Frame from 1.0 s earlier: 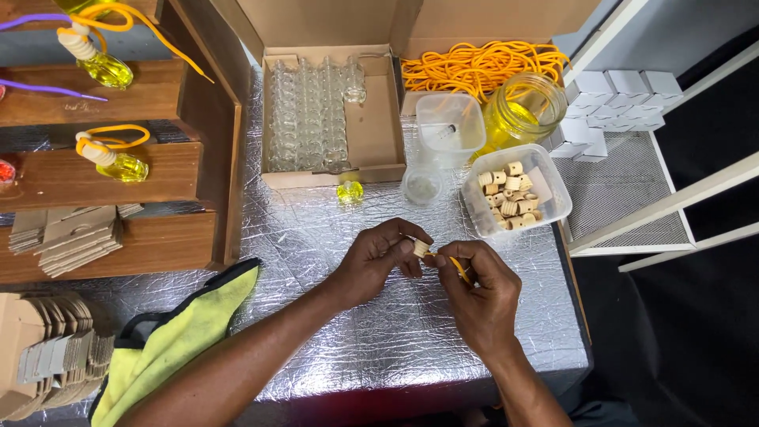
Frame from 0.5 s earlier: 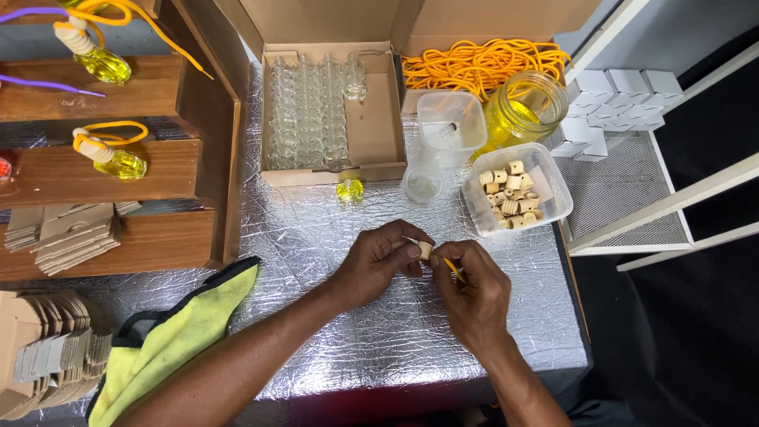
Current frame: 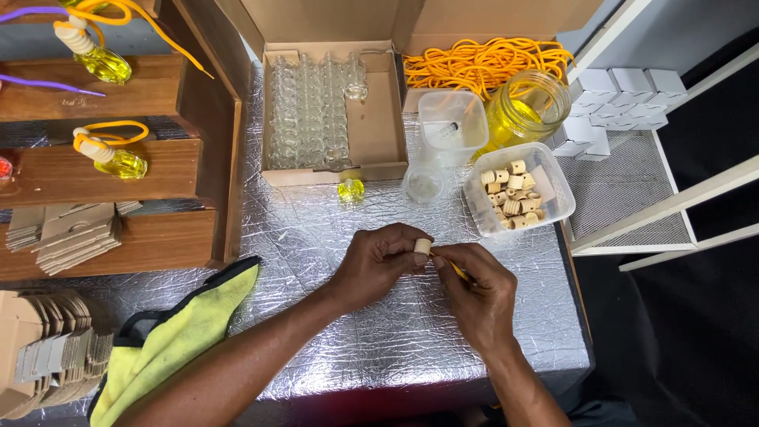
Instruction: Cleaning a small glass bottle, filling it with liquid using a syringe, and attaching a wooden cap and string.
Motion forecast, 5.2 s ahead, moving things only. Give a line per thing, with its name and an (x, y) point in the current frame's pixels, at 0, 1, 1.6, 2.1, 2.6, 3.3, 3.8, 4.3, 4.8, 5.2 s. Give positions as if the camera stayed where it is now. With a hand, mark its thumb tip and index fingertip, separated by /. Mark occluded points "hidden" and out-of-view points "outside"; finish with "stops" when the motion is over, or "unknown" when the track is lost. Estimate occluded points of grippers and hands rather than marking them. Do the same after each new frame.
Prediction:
small wooden cap: (422, 247) (421, 255) (414, 245) (417, 251) (420, 252) (428, 257) stops
left hand: (430, 259)/(437, 250) (425, 256)/(431, 242) (411, 239)/(421, 236) (412, 241)/(425, 250) (416, 246)/(424, 247) (427, 262)/(430, 245) (427, 269)/(427, 258) stops

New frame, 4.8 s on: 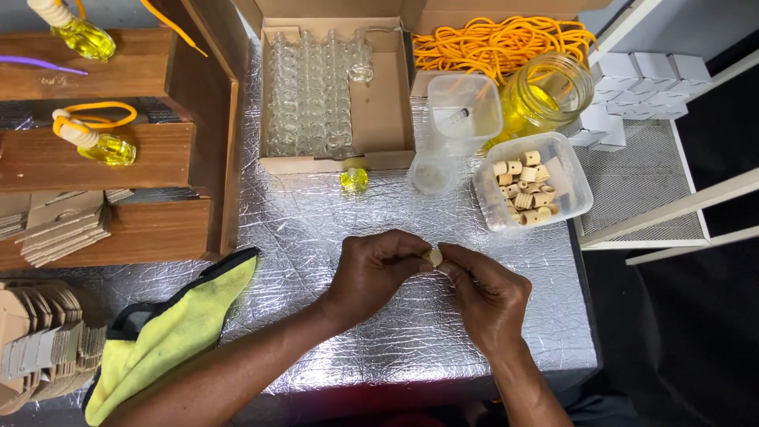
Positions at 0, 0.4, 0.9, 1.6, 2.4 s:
small wooden cap: (434, 256) (432, 258) (433, 253) (434, 252) (592, 271)
orange string: hidden hidden hidden (459, 268) (574, 268)
left hand: (431, 266)/(431, 252) (433, 267)/(434, 253) (420, 255)/(429, 247) (419, 254)/(425, 253) (397, 255)/(396, 266)
right hand: (449, 265)/(445, 248) (441, 266)/(435, 251) (444, 260)/(439, 251) (439, 259)/(437, 248) (579, 275)/(588, 261)

